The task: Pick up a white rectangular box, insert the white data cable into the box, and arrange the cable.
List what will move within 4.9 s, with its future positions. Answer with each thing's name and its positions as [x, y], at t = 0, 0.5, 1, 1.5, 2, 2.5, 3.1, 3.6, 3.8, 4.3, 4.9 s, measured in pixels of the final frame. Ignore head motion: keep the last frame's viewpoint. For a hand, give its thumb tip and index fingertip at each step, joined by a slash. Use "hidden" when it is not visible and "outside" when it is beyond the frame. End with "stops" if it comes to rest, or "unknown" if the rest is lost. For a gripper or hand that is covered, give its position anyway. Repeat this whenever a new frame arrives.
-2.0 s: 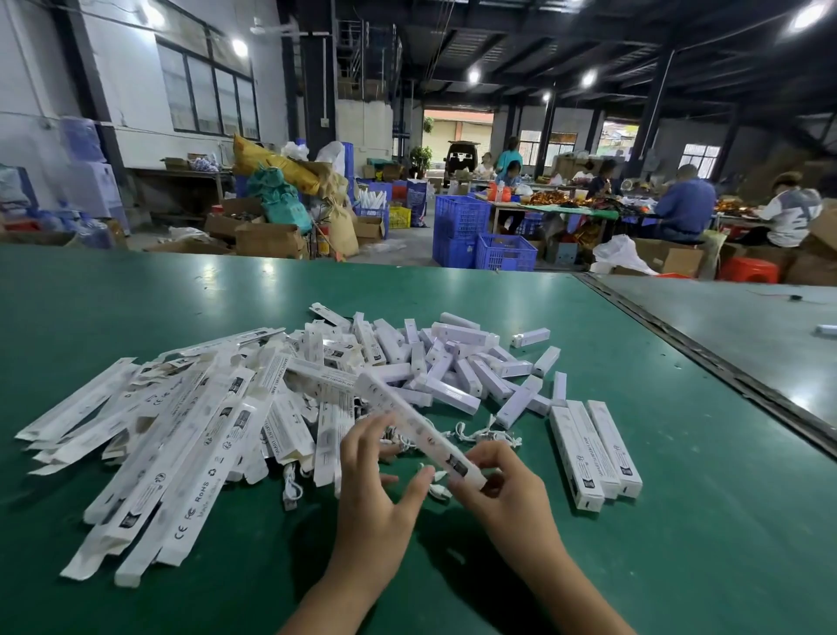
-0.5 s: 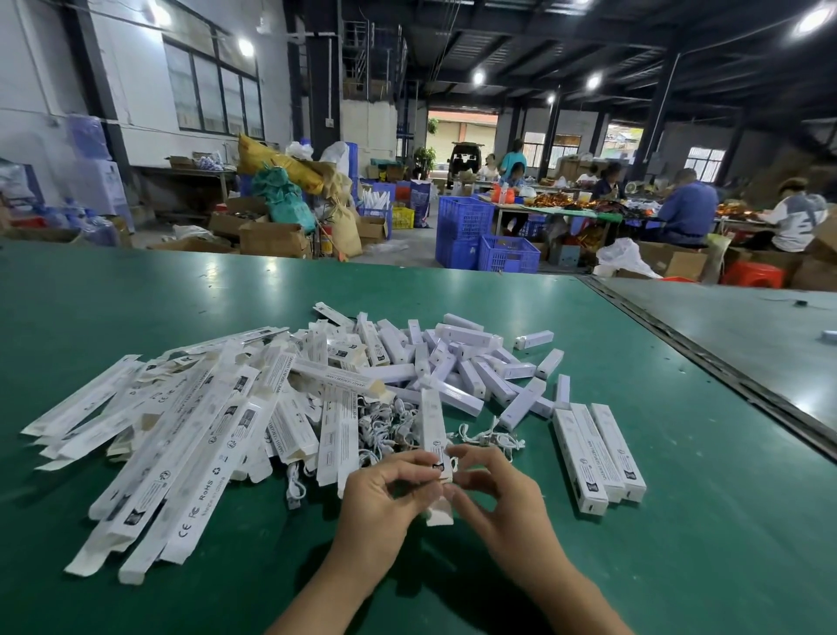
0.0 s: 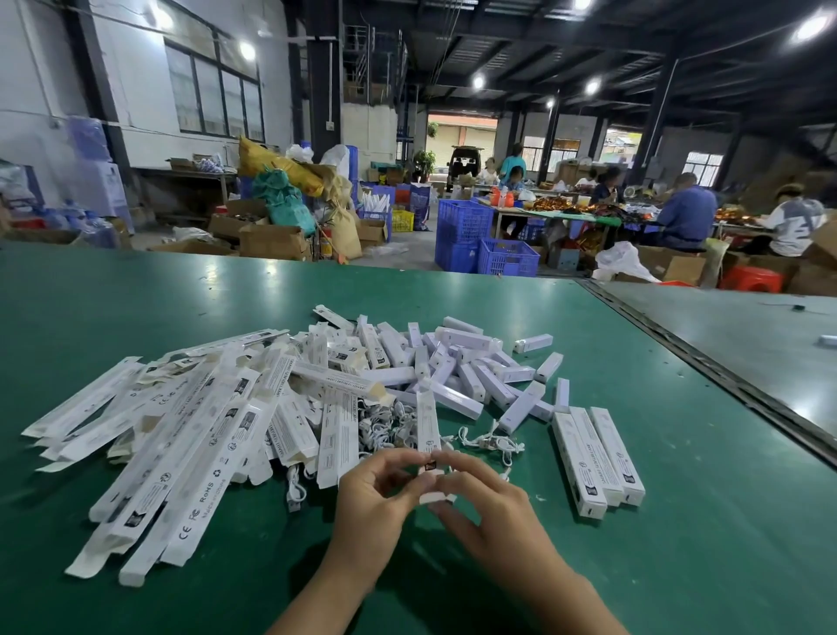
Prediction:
long white printed box: [429, 443] [430, 441] [427, 438] [441, 447] [422, 468] [404, 456] [405, 458] [412, 462] [408, 461] [382, 443] [343, 438]
small white light bar: [522, 407] [522, 407] [522, 407] [522, 407] [522, 407] [522, 407] [522, 407] [519, 399] [518, 398] [505, 416] [469, 450]
left hand: [435, 477]/[430, 458] [411, 465]/[429, 463] [415, 471]/[431, 466] [415, 471]/[420, 467] [373, 448]/[395, 457] [437, 477]/[430, 457] [422, 459]/[425, 454] [426, 461]/[427, 462] [423, 461]/[427, 461] [398, 444]/[394, 442] [365, 430]/[354, 441]
right hand: [430, 505]/[428, 487] [436, 490]/[432, 478] [439, 489]/[442, 487] [472, 495]/[463, 432] [432, 495]/[438, 438] [456, 467]/[448, 453] [488, 428]/[503, 420] [487, 423]/[494, 412] [481, 425]/[483, 416] [506, 446]/[510, 406] [502, 459]/[490, 453]

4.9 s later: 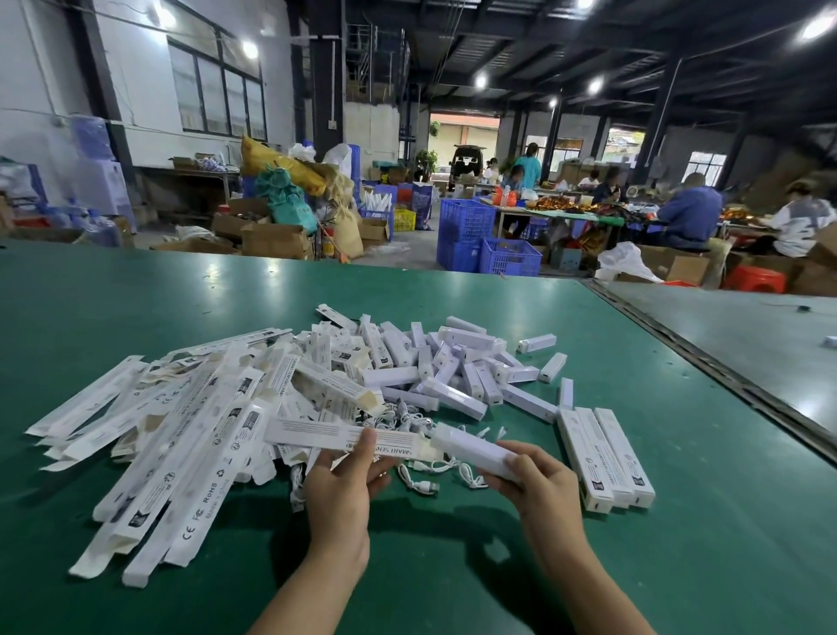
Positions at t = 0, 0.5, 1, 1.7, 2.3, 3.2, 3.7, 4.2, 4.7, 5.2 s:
long white printed box: [347, 439] [340, 438] [364, 443] [379, 448] [388, 450] [380, 449] [380, 450] [379, 449] [375, 447] [365, 445]
coiled white data cable: [471, 477] [471, 477] [471, 477] [471, 477] [471, 477] [497, 495] [490, 496] [494, 464] [489, 458] [460, 438]
left hand: [369, 431]/[357, 442] [365, 430]/[362, 433] [392, 444]/[381, 437] [409, 451]/[395, 440] [407, 450]/[400, 451] [402, 447]/[395, 452] [401, 448]/[394, 451] [400, 448]/[394, 448] [394, 445]/[388, 449] [389, 441]/[375, 428]
right hand: [506, 460]/[495, 454] [484, 473]/[473, 459] [487, 470]/[478, 460] [469, 449]/[464, 439] [477, 457]/[478, 449] [479, 505]/[464, 478] [472, 509]/[464, 464] [485, 463]/[469, 457] [478, 474]/[472, 453] [465, 467]/[463, 431]

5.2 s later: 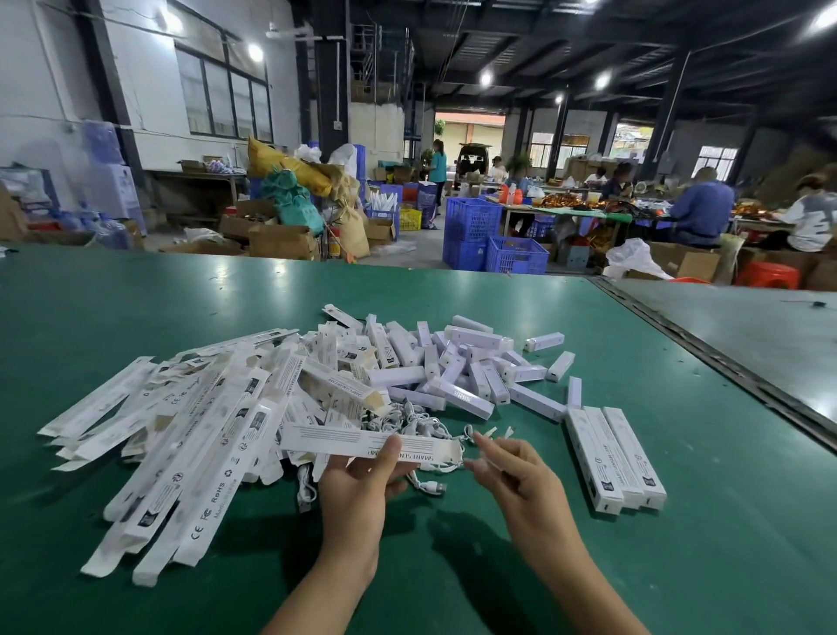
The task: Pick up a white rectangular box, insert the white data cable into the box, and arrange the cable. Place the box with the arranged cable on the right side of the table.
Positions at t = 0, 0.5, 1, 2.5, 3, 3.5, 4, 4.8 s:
long white printed box: [371, 445] [390, 449] [387, 447] [428, 437] [426, 436] [422, 437] [430, 438] [447, 441]
coiled white data cable: [464, 439] [465, 467] hidden hidden hidden hidden hidden hidden
left hand: [395, 441]/[381, 428] [418, 455]/[405, 442] [411, 453]/[401, 442] [471, 494]/[436, 424] [454, 479]/[438, 426] [434, 456]/[439, 426] [440, 459]/[451, 435] [442, 468]/[469, 456]
right hand: [472, 467]/[469, 431] [468, 475]/[463, 457] [459, 486]/[461, 482] [464, 481]/[481, 485] [461, 477]/[466, 477] [444, 489]/[434, 468] [455, 478]/[451, 468] [448, 481]/[451, 467]

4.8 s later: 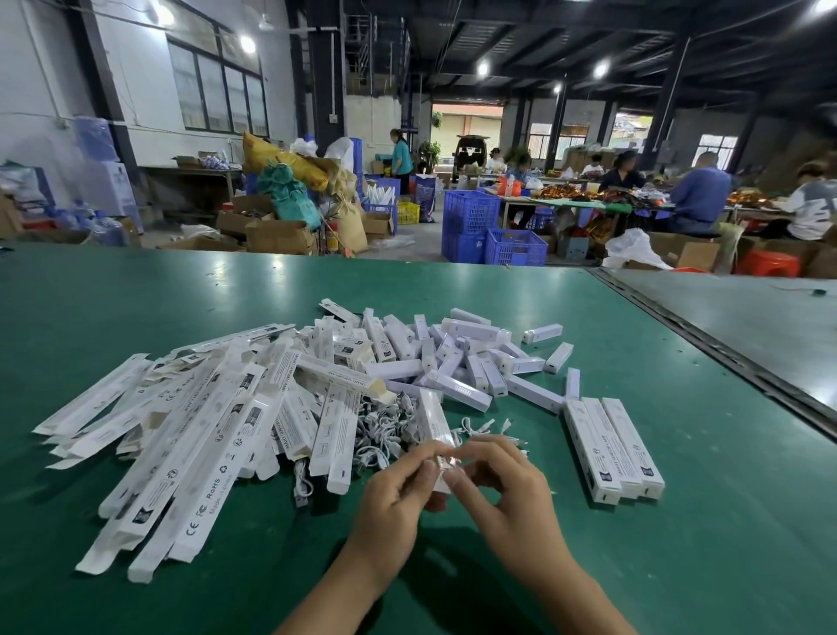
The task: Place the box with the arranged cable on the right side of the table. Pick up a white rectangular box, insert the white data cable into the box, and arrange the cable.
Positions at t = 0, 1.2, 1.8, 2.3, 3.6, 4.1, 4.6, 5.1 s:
long white printed box: [435, 432] [653, 437] [641, 443] [650, 443] stops
long white printed box: [217, 481] [217, 481] [213, 501] [255, 503] [464, 515] [464, 514] [414, 477] [400, 465]
left hand: [439, 460]/[466, 448] [338, 456]/[293, 420] [325, 453]/[290, 429] [323, 457]/[313, 429] [481, 518]/[484, 498] [493, 546]/[502, 492] [433, 450]/[455, 459] [398, 433]/[413, 420]
right hand: [444, 473]/[448, 459] [668, 466]/[675, 456] [640, 464]/[646, 451] [603, 448]/[602, 439] [473, 459]/[468, 453] [476, 454]/[469, 453] [464, 501]/[442, 440] [423, 530]/[416, 484]

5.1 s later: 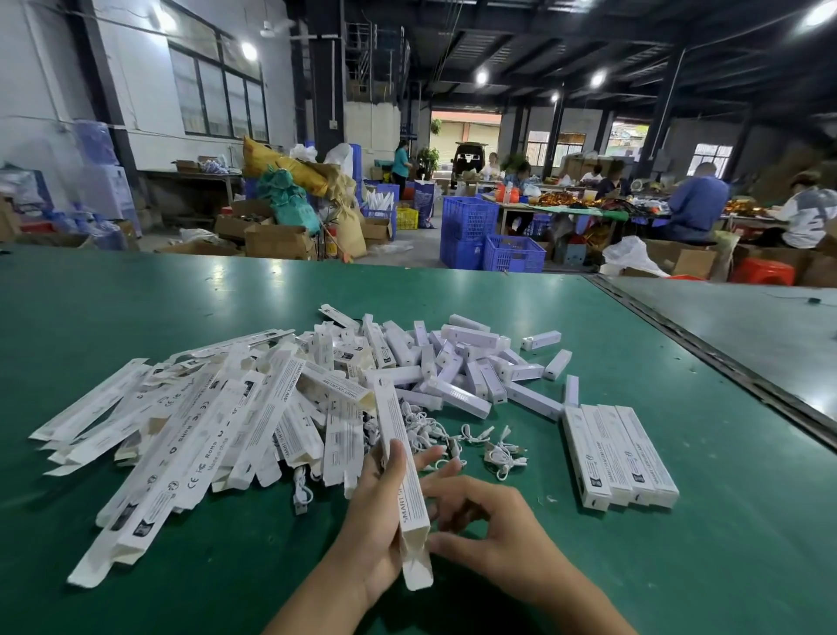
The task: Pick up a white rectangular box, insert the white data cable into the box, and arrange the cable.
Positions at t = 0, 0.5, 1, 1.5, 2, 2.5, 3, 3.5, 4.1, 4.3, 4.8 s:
long white printed box: [402, 474] [430, 452] [424, 457] [413, 449] [413, 446] [417, 440] [419, 443] [443, 433] [425, 451] [410, 448] [391, 451]
left hand: [398, 441]/[413, 428] [430, 465]/[425, 413] [457, 484]/[455, 443] [437, 469]/[444, 448] [440, 467]/[456, 459] [439, 467]/[452, 457] [456, 485]/[452, 470] [448, 476]/[463, 474] [355, 430]/[399, 426] [443, 469]/[444, 481] [406, 446]/[394, 491]
right hand: [424, 539]/[416, 492] [434, 511]/[420, 472] [459, 495]/[468, 497] [426, 522]/[430, 485] [448, 490]/[449, 471] [448, 492]/[447, 479] [447, 494]/[455, 482] [444, 490]/[455, 458] [464, 486]/[468, 460] [440, 509]/[446, 479] [471, 456]/[476, 438]

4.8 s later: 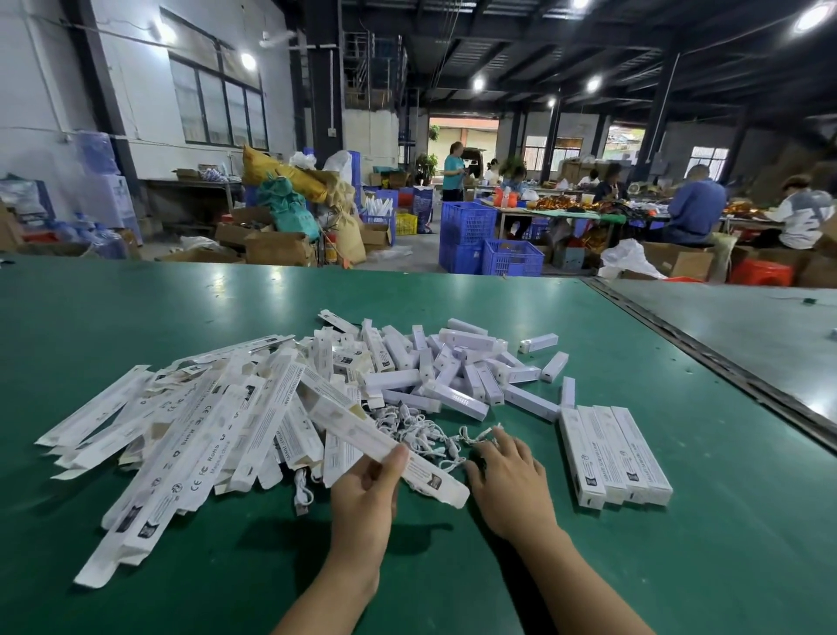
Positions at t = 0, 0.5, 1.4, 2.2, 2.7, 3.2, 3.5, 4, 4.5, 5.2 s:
long white printed box: [388, 452] [390, 454] [398, 454] [382, 442] [347, 446] [345, 445] [346, 444] [353, 446] [375, 448] [378, 446]
small white light bar: [456, 401] [456, 401] [451, 399] [470, 412] [456, 426] [458, 429] [454, 428] [449, 432] [461, 439] hidden
left hand: [404, 447]/[392, 491] [406, 446]/[406, 481] [409, 447]/[411, 473] [394, 436]/[395, 468] [372, 434]/[368, 426] [370, 433]/[369, 423] [371, 435]/[362, 419] [381, 440]/[371, 425] [399, 446]/[398, 446] [403, 444]/[405, 438]
right hand: [468, 457]/[473, 440] [457, 435]/[485, 404] [458, 428]/[472, 402] [498, 424]/[494, 416] [497, 442]/[489, 432] [497, 440]/[488, 433] [495, 441]/[487, 436] [487, 442]/[484, 434] [475, 445]/[482, 435] [494, 422]/[466, 416]

